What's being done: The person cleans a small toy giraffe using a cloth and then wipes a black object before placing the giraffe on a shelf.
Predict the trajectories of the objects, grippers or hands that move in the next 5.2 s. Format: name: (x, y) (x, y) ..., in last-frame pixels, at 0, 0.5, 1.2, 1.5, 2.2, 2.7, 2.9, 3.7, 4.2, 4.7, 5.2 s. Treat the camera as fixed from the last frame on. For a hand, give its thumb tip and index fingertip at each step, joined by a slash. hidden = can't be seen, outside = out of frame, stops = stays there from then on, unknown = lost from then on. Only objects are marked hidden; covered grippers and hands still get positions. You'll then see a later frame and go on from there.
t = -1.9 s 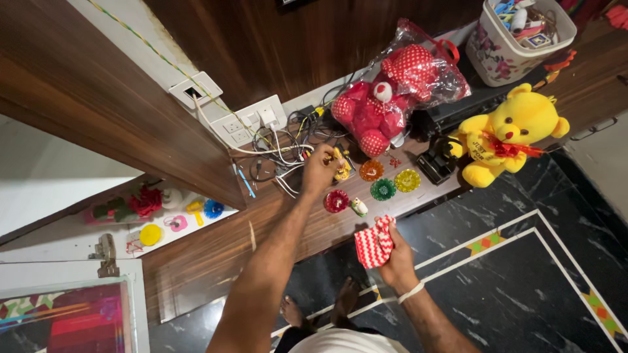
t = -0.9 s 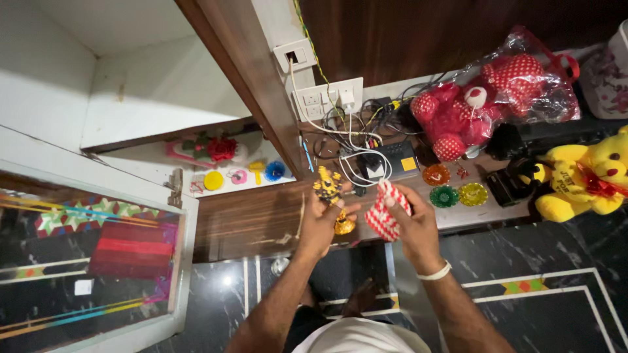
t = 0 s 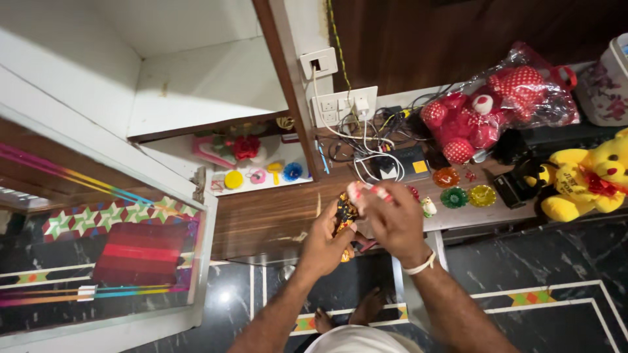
gold and black figurine: (344, 218) (320, 223) (305, 236) (314, 234) (333, 226) (330, 226) (327, 232) (321, 240) (329, 241) (326, 242) (310, 241)
red and white zigzag cloth: (369, 194) (332, 225) (309, 222) (319, 217) (334, 226) (348, 213) (338, 215) (337, 228) (347, 233) (343, 245) (323, 259)
left hand: (355, 227)/(356, 196) (329, 232)/(330, 207) (316, 249)/(315, 214) (324, 249)/(326, 220) (336, 246)/(339, 210) (334, 243)/(336, 213) (334, 244)/(337, 214) (320, 231)/(330, 217) (324, 228)/(339, 227) (321, 227)/(335, 229) (303, 230)/(318, 223)
right hand: (368, 206)/(366, 192) (335, 235)/(325, 221) (308, 237)/(299, 219) (324, 232)/(315, 210) (338, 246)/(328, 228) (351, 224)/(345, 202) (341, 232)/(332, 213) (337, 243)/(328, 223) (353, 234)/(351, 212) (344, 248)/(335, 230) (324, 250)/(315, 233)

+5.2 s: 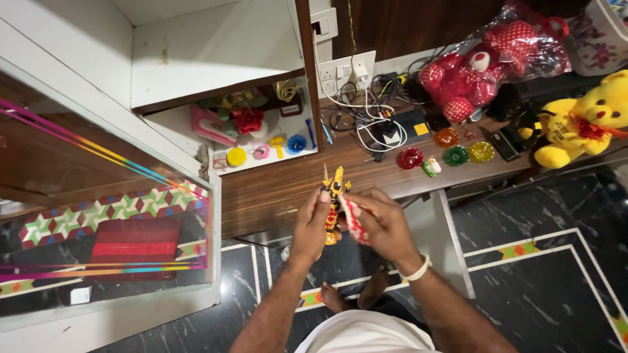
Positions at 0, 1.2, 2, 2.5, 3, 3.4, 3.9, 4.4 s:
gold and black figurine: (334, 205) (341, 182) (324, 174) (339, 163) (361, 156) (367, 155) (363, 167) (371, 163)
red and white zigzag cloth: (353, 219) (353, 201) (329, 188) (359, 191) (386, 172) (388, 167) (378, 183) (392, 180)
left hand: (326, 194)/(339, 187) (328, 168)/(347, 164) (302, 166)/(328, 162) (325, 169)/(343, 164) (352, 161)/(365, 142) (356, 162)/(370, 145) (348, 167)/(366, 154) (362, 171)/(373, 179)
right hand: (353, 210)/(342, 194) (354, 218)/(348, 200) (343, 195)/(326, 172) (348, 182)/(345, 169) (372, 164)/(374, 159) (379, 166)/(378, 157) (379, 181)/(373, 169) (383, 168)/(385, 159)

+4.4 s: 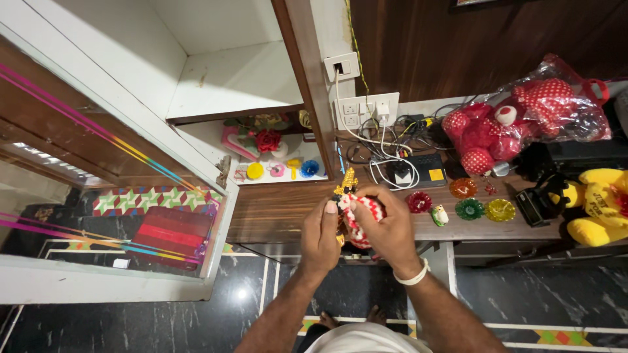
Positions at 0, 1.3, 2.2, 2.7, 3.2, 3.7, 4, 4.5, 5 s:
gold and black figurine: (342, 198) (325, 214) (304, 184) (308, 176) (307, 177) (309, 177) (308, 183) (314, 178) (313, 175)
red and white zigzag cloth: (361, 218) (346, 216) (329, 170) (320, 159) (317, 175) (320, 191) (332, 193) (324, 182) (326, 198)
left hand: (331, 203)/(344, 214) (310, 209)/(334, 209) (287, 180)/(306, 177) (292, 174)/(307, 171) (288, 176)/(305, 170) (295, 180)/(315, 172) (291, 179)/(313, 168) (294, 176)/(314, 168) (299, 177)/(319, 169)
right hand: (354, 205)/(358, 197) (341, 213)/(341, 199) (336, 175)/(324, 153) (329, 176)/(320, 150) (319, 194)/(314, 163) (333, 209)/(314, 196) (342, 196)/(331, 180) (336, 208)/(320, 184) (338, 221)/(314, 200)

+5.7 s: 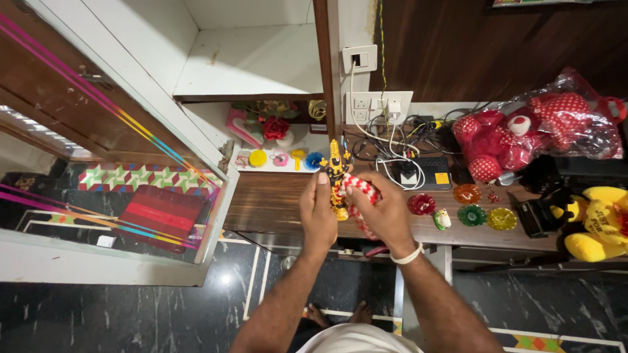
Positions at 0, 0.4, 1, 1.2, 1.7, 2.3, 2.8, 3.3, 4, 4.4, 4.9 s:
gold and black figurine: (337, 179) (327, 181) (327, 184) (328, 195) (331, 193) (339, 185) (338, 193) (332, 199) (329, 196) (330, 204) (329, 194)
red and white zigzag cloth: (362, 199) (341, 202) (340, 203) (344, 198) (346, 206) (343, 194) (350, 199) (349, 203) (344, 212) (349, 199) (344, 202)
left hand: (321, 176)/(342, 168) (312, 176)/(330, 171) (314, 181)/(331, 175) (312, 186)/(329, 182) (317, 188)/(334, 188) (326, 191)/(342, 191) (326, 191)/(344, 194) (320, 195)/(338, 197) (321, 204)/(334, 199) (318, 201)/(334, 206) (321, 202)/(337, 205)
right hand: (350, 191)/(352, 184) (337, 203)/(333, 193) (335, 205)/(331, 194) (335, 196)/(336, 186) (339, 198)/(337, 185) (338, 198)/(336, 188) (345, 199)/(342, 185) (340, 203)/(338, 190) (342, 211)/(336, 196) (343, 201)/(340, 187) (337, 207)/(339, 181)

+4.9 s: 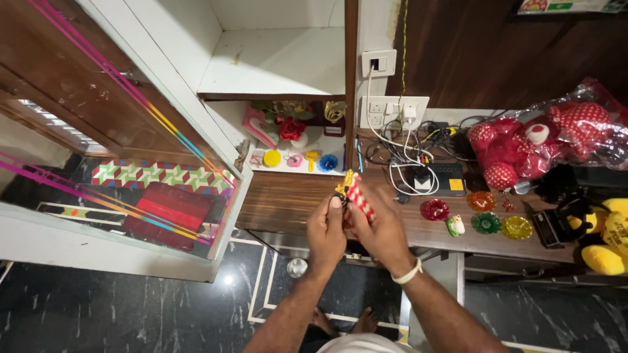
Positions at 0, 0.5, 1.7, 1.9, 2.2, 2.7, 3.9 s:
gold and black figurine: (343, 193) (347, 190) (347, 209) (344, 210) (337, 207) (329, 201) (334, 186)
red and white zigzag cloth: (360, 201) (358, 197) (360, 216) (375, 195) (368, 214) (348, 203) (364, 215)
left hand: (336, 201)/(351, 205) (340, 199)/(351, 198) (331, 198)/(348, 201) (328, 201)/(346, 199) (318, 197)/(335, 199) (317, 192)/(330, 190) (325, 180)/(334, 175)
right hand: (353, 206)/(356, 180) (360, 214)/(348, 191) (372, 225)/(355, 209) (381, 201)/(372, 180) (371, 210)/(358, 195) (353, 212)/(345, 186) (371, 216)/(354, 197)

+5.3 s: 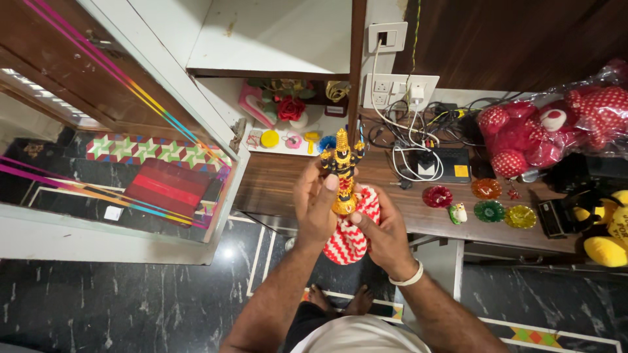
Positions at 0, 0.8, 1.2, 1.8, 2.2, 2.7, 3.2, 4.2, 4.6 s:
red and white zigzag cloth: (351, 230) (366, 216) (365, 207) (361, 212) (365, 199) (357, 212) (369, 204) (360, 212) (354, 220)
left hand: (330, 178)/(340, 157) (333, 188)/(353, 171) (342, 185)/(358, 172) (347, 177)/(362, 161) (346, 183)/(363, 168) (332, 188)/(350, 169) (339, 195)/(354, 172) (324, 183)/(347, 164) (325, 180)/(345, 168)
right hand: (354, 213)/(355, 187) (358, 224)/(361, 195) (367, 220)/(361, 189) (374, 219)/(360, 192) (375, 206)/(367, 190) (368, 213)/(356, 198) (378, 214)/(366, 198) (369, 219)/(357, 193) (364, 228)/(352, 201)

